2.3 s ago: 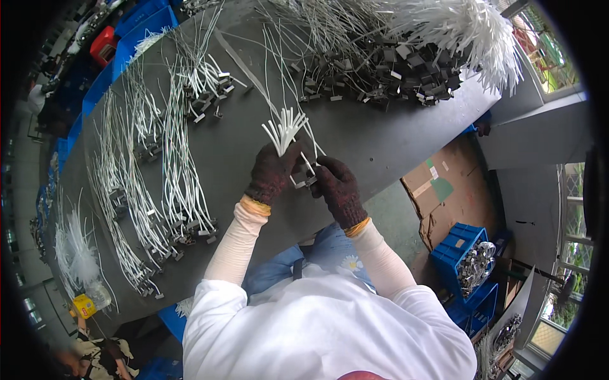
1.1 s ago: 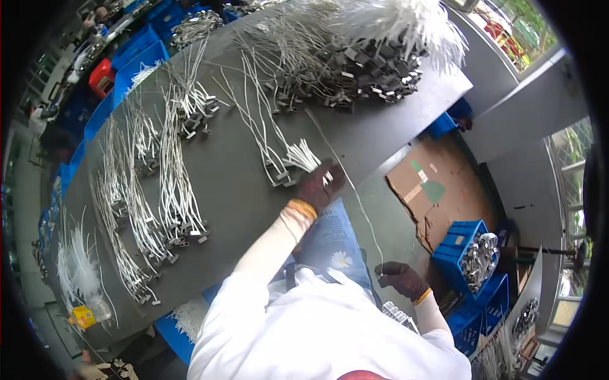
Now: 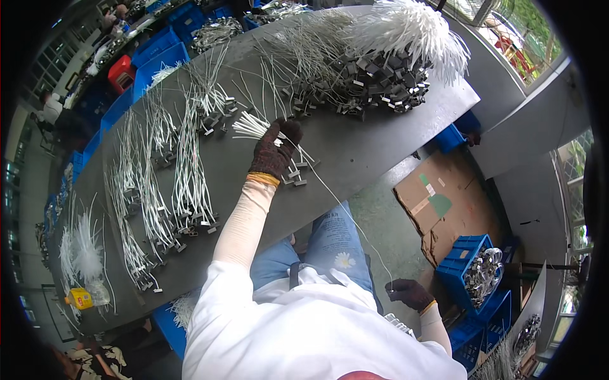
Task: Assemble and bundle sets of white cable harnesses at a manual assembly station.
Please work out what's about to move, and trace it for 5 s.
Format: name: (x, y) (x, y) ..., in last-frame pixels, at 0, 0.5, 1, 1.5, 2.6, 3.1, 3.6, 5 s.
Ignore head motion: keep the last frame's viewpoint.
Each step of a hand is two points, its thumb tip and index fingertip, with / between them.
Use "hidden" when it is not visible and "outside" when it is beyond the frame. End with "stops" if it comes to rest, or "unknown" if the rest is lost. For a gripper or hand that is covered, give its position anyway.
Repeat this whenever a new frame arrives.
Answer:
bunch of short white sleeves: (255, 128) (287, 150) (262, 160) (244, 166) (299, 147) (235, 126) (298, 167) (269, 153)
white wire with metal end piece: (337, 199) (322, 180) (279, 150) (297, 124) stops
white wire with metal end piece: hidden hidden hidden hidden (351, 201) (326, 196) (328, 189) hidden
left hand: (276, 126)/(285, 124) (307, 160)/(317, 162) (290, 177)/(295, 170) (263, 168)/(268, 167) (342, 167)/(341, 152) (256, 120)/(261, 115) (319, 178)/(326, 178) (289, 159)/(294, 163)
right hand: (392, 298)/(388, 289) (360, 253)/(357, 240) (309, 204)/(306, 186) (313, 140)/(319, 129) (389, 291)/(386, 294) (388, 287)/(387, 289) (353, 252)/(348, 252) (349, 107)/(353, 96)

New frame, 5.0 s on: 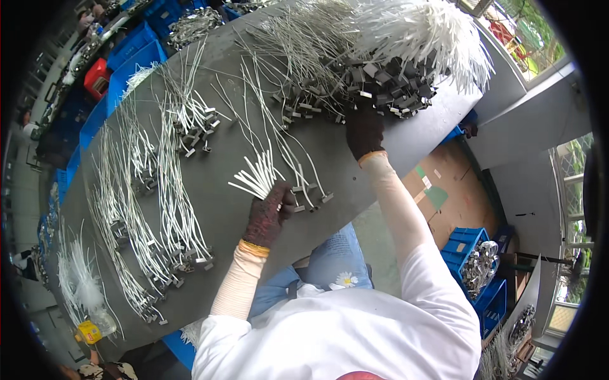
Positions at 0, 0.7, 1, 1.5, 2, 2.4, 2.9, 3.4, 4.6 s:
bunch of short white sleeves: (261, 180) (329, 168) (275, 141) (260, 140) (254, 139) (254, 138) (241, 149) (232, 168) (277, 211)
white wire with metal end piece: hidden (361, 204) (350, 226) (345, 231) (343, 234) (346, 236) (332, 214) (318, 216) (272, 174)
left hand: (284, 188)/(289, 189) (348, 178)/(350, 168) (303, 150)/(306, 138) (283, 141)/(291, 135) (273, 142)/(291, 137) (265, 139)/(284, 130) (260, 149)/(275, 140) (255, 168)/(273, 159) (321, 241)/(326, 223)
right hand: (349, 116)/(353, 103) (401, 283)/(397, 287) (408, 303)/(404, 306) (411, 299)/(408, 301) (407, 296)/(405, 300) (408, 297)/(407, 301) (412, 281)/(408, 282) (395, 270)/(391, 272) (330, 254)/(322, 234)

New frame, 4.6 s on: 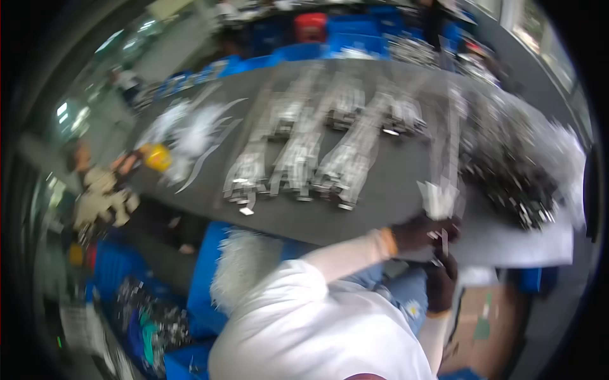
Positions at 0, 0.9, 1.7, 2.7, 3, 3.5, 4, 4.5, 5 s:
bunch of short white sleeves: (439, 202) (404, 180) (410, 214) (409, 233) (406, 229) (402, 231) (400, 231) (395, 233) (391, 230)
white wire with metal end piece: (448, 180) (424, 172) hidden hidden hidden hidden hidden hidden hidden
left hand: (449, 242)/(458, 234) (424, 197)/(431, 195) (410, 248)/(417, 250) (414, 248)/(409, 255) (407, 253)/(404, 253) (401, 247)/(402, 251) (400, 247)/(401, 250) (395, 253)/(396, 255) (391, 251)/(392, 253)
right hand: (434, 266)/(438, 250) (422, 241)/(430, 223) (428, 228)/(429, 215) (415, 213)/(414, 207) (419, 207)/(409, 208) (408, 204)/(405, 200) (404, 209)/(405, 205) (401, 205)/(394, 203) (399, 208)/(391, 204)

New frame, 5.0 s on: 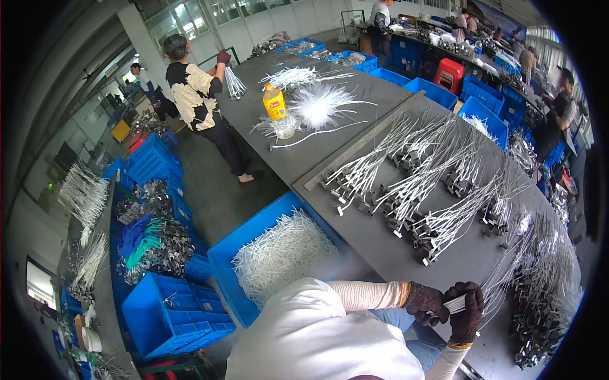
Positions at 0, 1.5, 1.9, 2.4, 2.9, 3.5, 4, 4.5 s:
bunch of short white sleeves: (455, 305) (450, 308) (453, 308) (453, 305) (459, 295) (460, 298) (456, 298) (450, 287)
left hand: (445, 321)/(441, 323) (442, 325)/(439, 327) (444, 325)/(441, 326) (450, 318)/(444, 321) (449, 314)/(446, 317) (449, 313)/(446, 317) (446, 314)/(443, 317) (444, 303)/(441, 308)
right hand: (473, 292)/(468, 285) (465, 295)/(464, 289) (468, 295)/(468, 288) (467, 292)/(468, 285) (494, 314)/(497, 304) (472, 337)/(481, 336) (468, 332)/(477, 329) (478, 333)/(489, 332)

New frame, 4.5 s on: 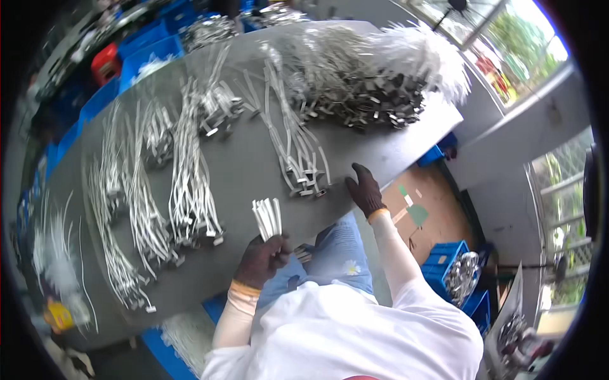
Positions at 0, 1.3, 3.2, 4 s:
bunch of short white sleeves: (268, 221) (285, 212) (272, 166) (214, 136)
white wire with metal end piece: hidden hidden (382, 193) (308, 199)
left hand: (283, 238)/(289, 239) (299, 228)/(303, 227) (295, 207)/(299, 200) (231, 136)/(236, 130)
right hand: (349, 178)/(356, 163) (374, 169)/(374, 162) (407, 282)/(405, 285) (384, 285)/(383, 285)

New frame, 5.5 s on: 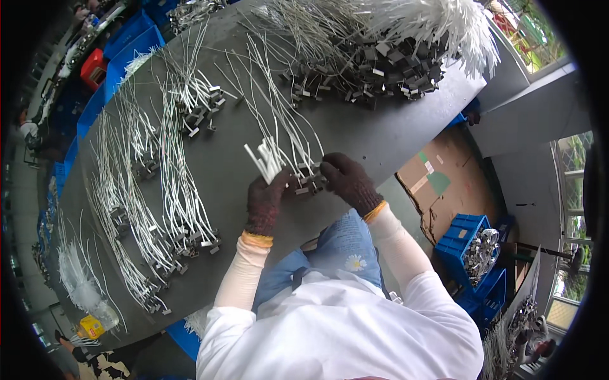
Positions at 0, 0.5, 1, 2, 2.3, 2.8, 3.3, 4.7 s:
bunch of short white sleeves: (267, 162) (271, 163) (338, 155) (280, 100) (257, 103) (330, 170) (271, 164) (338, 164)
white wire with metal end piece: hidden hidden (351, 171) (368, 202) (352, 200) (322, 119) (292, 120) hidden
left hand: (291, 174)/(294, 174) (291, 176)/(295, 174) (358, 175)/(357, 171) (273, 114)/(278, 100) (277, 112)/(286, 100) (344, 190)/(349, 184) (287, 178)/(290, 180) (358, 182)/(359, 182)
right hand: (328, 160)/(325, 155) (322, 111)/(321, 103) (367, 206)/(362, 197) (399, 284)/(395, 284) (401, 284)/(398, 286) (359, 219)/(356, 198) (340, 160)/(343, 143) (383, 202)/(378, 194)

